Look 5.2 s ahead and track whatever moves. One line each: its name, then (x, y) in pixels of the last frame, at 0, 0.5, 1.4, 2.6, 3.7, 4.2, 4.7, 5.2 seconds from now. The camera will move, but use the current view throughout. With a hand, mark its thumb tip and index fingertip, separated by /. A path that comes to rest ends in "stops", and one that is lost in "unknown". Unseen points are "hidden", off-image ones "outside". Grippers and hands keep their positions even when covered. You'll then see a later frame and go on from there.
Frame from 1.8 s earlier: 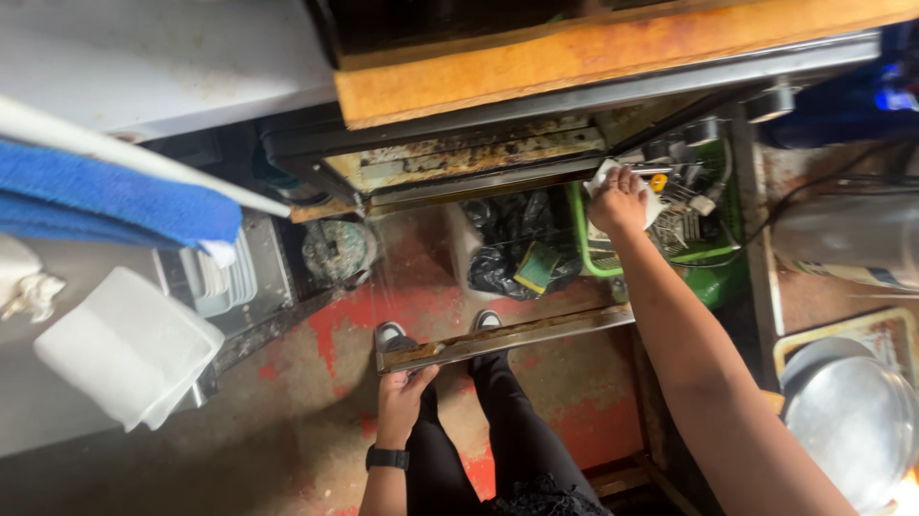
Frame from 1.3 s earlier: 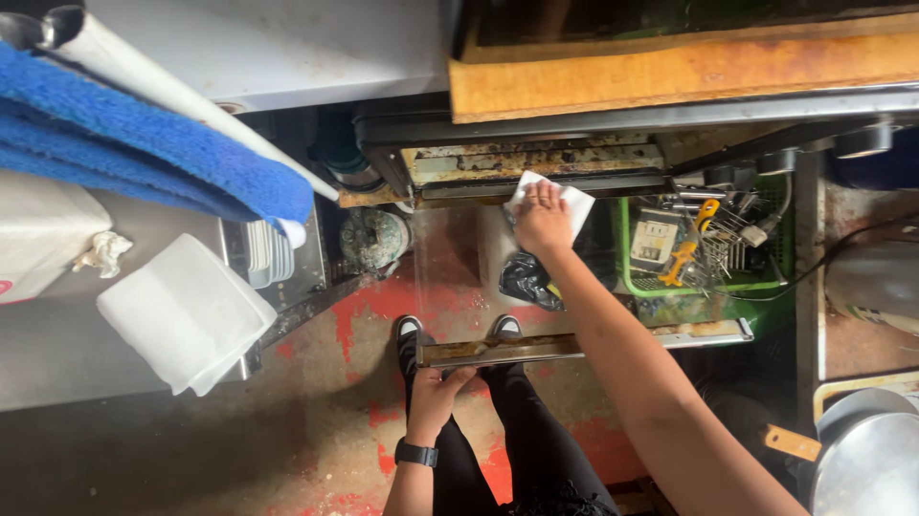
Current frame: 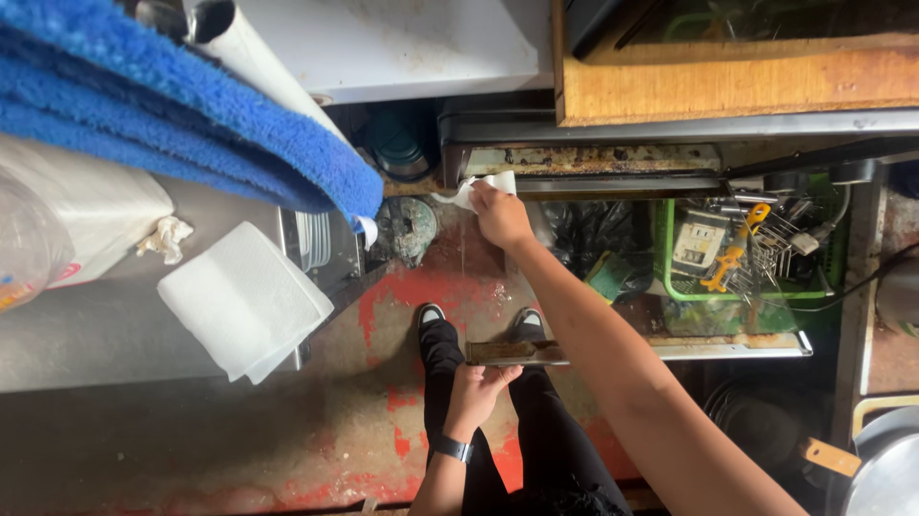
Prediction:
glass toaster oven door: (620, 272) (613, 272) (622, 281) (684, 256) (726, 187) stops
white wiping napkin: (485, 192) (455, 338) (622, 402) (600, 365) (594, 322) (534, 334) (554, 344) (546, 312)
left hand: (519, 368)/(517, 354) (513, 371)/(509, 359) (505, 361)/(501, 342) (548, 313)/(552, 299) (571, 337)/(584, 329) (518, 342)/(516, 307) (473, 337)/(532, 319) (474, 374)/(560, 326)
right hand: (474, 195)/(473, 187) (475, 349)/(462, 338) (649, 405)/(657, 386) (621, 364)/(621, 342) (599, 372)/(604, 344) (546, 361)/(542, 354) (590, 336)/(576, 323) (562, 348)/(561, 323)

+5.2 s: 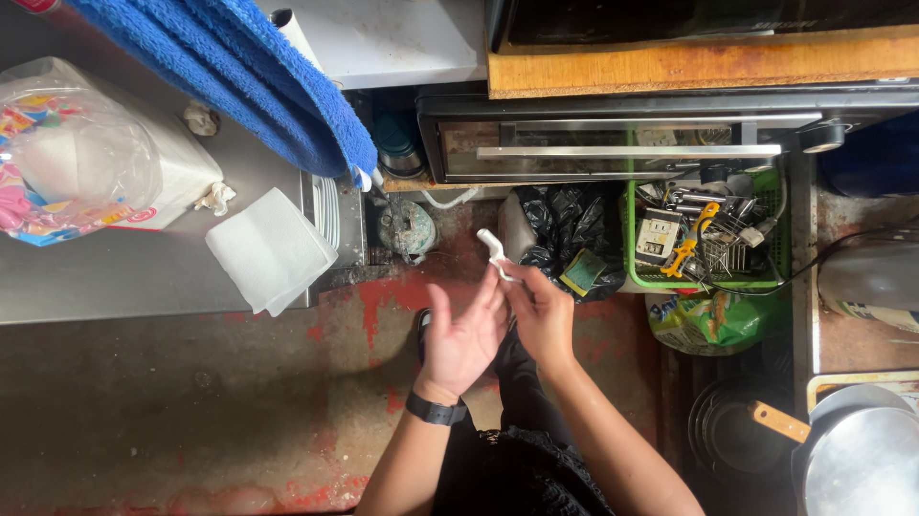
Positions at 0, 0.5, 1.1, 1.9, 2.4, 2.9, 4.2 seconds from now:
white wiping napkin: (494, 252) (495, 303) (509, 335) (517, 266) (548, 191) (517, 130) (799, 152)
left hand: (431, 285)/(502, 260) (425, 289)/(479, 249) (436, 318)/(473, 247) (472, 297)/(490, 253) (445, 300)/(446, 255) (425, 297)/(433, 271) (426, 280)/(477, 256)
right hand: (506, 281)/(506, 261) (493, 304)/(489, 307) (514, 310)/(506, 310) (507, 297)/(508, 297) (562, 227)/(552, 204) (524, 167)/(520, 142) (771, 176)/(780, 176)

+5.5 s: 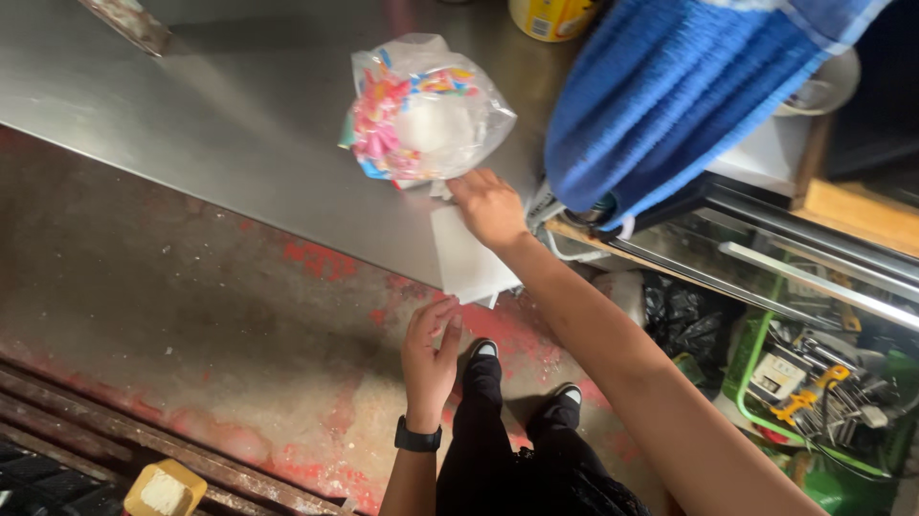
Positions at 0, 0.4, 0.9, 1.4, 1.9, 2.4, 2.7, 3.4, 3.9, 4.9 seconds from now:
white wiping napkin: (444, 189) (453, 203) (453, 203) (453, 203) (453, 203) (477, 195) (468, 223) (442, 296) (450, 289) (495, 313)
stack of flat white napkins: (471, 258) (471, 258) (546, 214) (417, 124) hidden hidden hidden hidden hidden hidden
colorful plastic napkin pack: (427, 118) (427, 118) (437, 111) (424, 114) (413, 91) (417, 104) (395, 74) (351, 63) stops
left hand: (455, 319)/(456, 302) (423, 262)/(413, 249) (404, 140)/(390, 90) (372, 153)/(358, 95) (350, 123)/(327, 55) (425, 228)/(418, 201) (430, 194)/(418, 156) (390, 275)/(382, 248) (395, 306)/(387, 283) (457, 338)/(460, 325)
right hand: (462, 197)/(448, 180) (499, 251)/(539, 220) (561, 237)/(573, 207) (410, 166)/(411, 156) (435, 149)/(410, 126) (485, 210)/(474, 192) (478, 130)/(469, 108) (470, 310)/(439, 294) (472, 303)/(454, 285) (513, 341)/(499, 323)

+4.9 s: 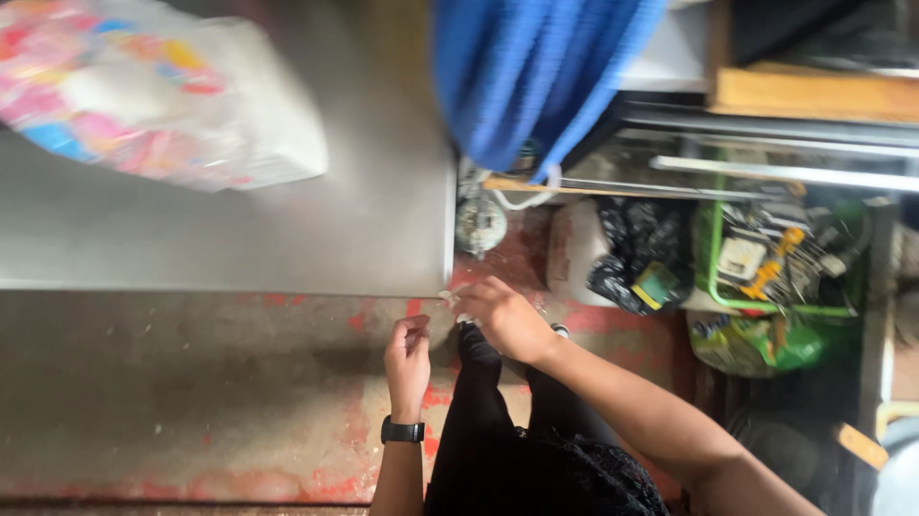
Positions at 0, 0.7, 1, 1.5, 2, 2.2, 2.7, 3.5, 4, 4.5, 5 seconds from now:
white wiping napkin: (449, 300) (652, 325) (666, 329) (645, 333) (554, 343) (517, 361) (287, 456) outside outside outside hidden
green and yellow sponge: (655, 285) (655, 285) (655, 285) (655, 285) (652, 282) (649, 284) (415, 372) outside outside outside outside
left hand: (424, 331)/(424, 318) (654, 331)/(654, 311) (676, 339)/(672, 324) (662, 336)/(655, 320) (567, 346)/(552, 336) (525, 368)/(511, 360) (282, 473)/(268, 464) outside outside outside outside
right hand: (476, 322)/(456, 309) (663, 317)/(659, 311) (684, 331)/(670, 314) (663, 336)/(653, 326) (654, 287)/(651, 294) (655, 289)/(656, 294) (429, 378)/(424, 374) outside outside outside outside

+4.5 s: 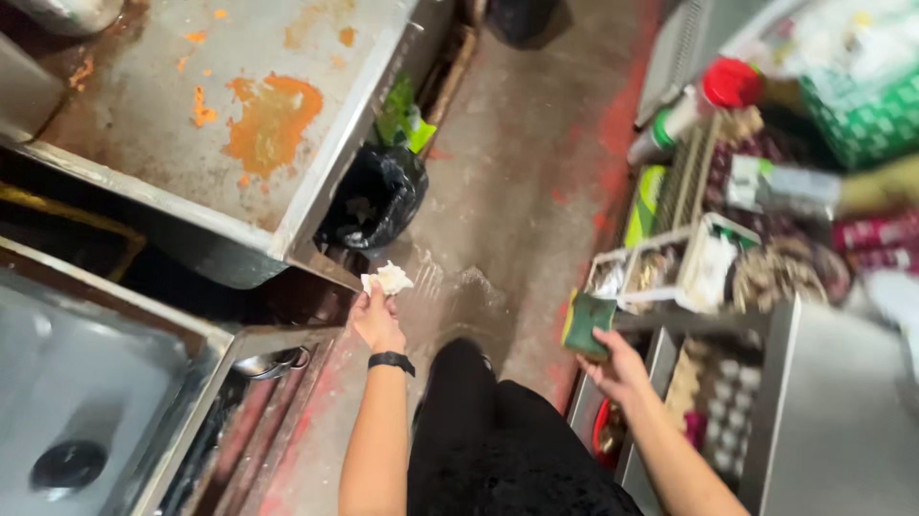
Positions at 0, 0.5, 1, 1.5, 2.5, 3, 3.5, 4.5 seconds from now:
green and yellow sponge: (587, 324) (503, 50) outside outside outside outside outside outside
left hand: (372, 284)/(377, 286) (429, 186)/(423, 187) outside outside outside outside outside outside
right hand: (595, 331)/(589, 327) (515, 43)/(502, 44) outside outside outside outside outside outside

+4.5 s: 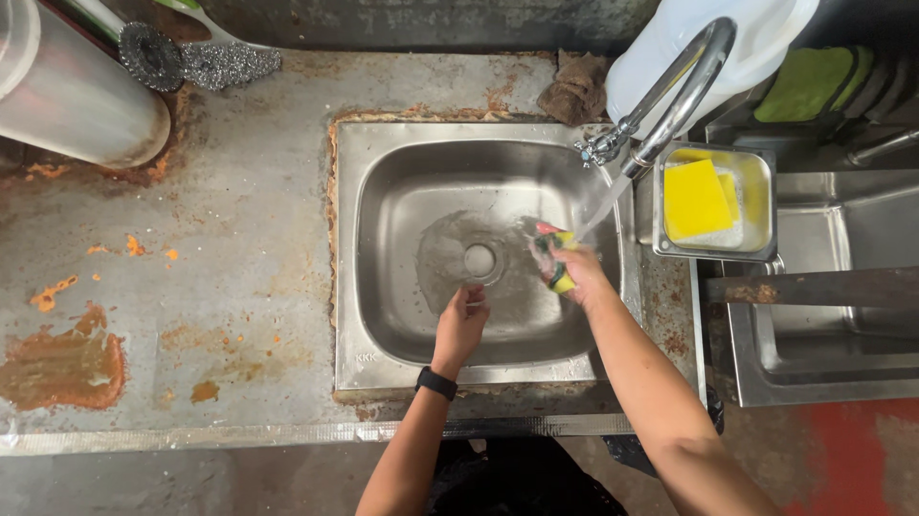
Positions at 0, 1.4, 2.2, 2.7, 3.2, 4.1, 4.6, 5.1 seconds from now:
green and yellow sponge: (556, 261) (562, 260) (578, 254) (562, 262) (560, 241) (556, 254) (609, 259) (555, 265)
left hand: (486, 304)/(480, 288) (496, 310)/(490, 299) (585, 234)/(572, 218) (566, 212)/(571, 223) (493, 233)/(485, 219) (513, 252)/(530, 259) (580, 220)/(582, 229) (567, 235)/(573, 222)
right hand: (551, 246)/(545, 230) (561, 220)/(558, 235) (602, 230)/(568, 226) (591, 232)/(560, 223) (566, 224)/(553, 215) (575, 209)/(556, 228) (642, 239)/(608, 225) (576, 231)/(548, 230)

